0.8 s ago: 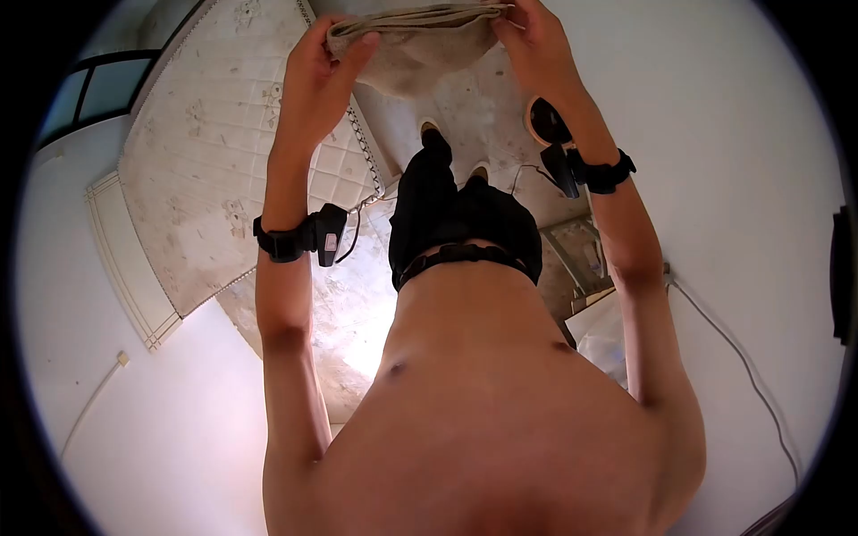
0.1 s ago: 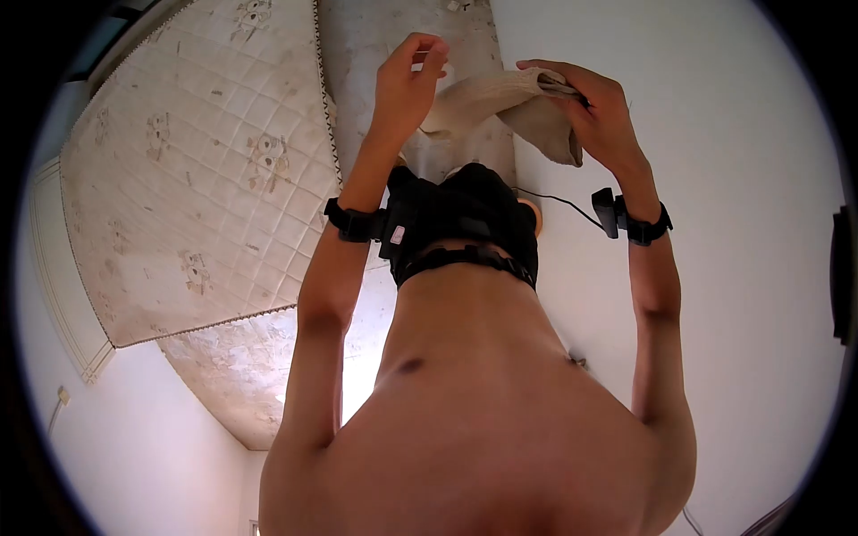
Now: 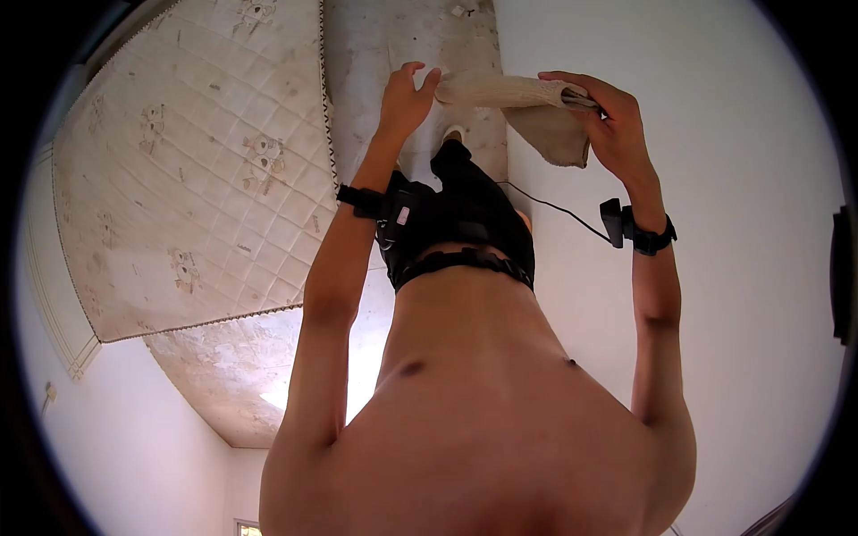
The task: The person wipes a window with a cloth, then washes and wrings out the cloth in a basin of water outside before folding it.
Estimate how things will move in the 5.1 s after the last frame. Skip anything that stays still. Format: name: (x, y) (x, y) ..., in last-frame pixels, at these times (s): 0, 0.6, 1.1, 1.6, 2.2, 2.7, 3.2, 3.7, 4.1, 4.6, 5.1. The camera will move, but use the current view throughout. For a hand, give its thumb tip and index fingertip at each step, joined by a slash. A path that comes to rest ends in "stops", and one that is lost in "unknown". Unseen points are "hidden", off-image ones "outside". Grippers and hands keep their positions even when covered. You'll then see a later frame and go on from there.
beige cleaning cloth: (526, 107) (497, 6) outside hidden hidden hidden hidden hidden hidden hidden hidden
left hand: (445, 71)/(428, 66) (392, 14)/(403, 16) outside unknown
right hand: (573, 105)/(552, 77) outside unknown

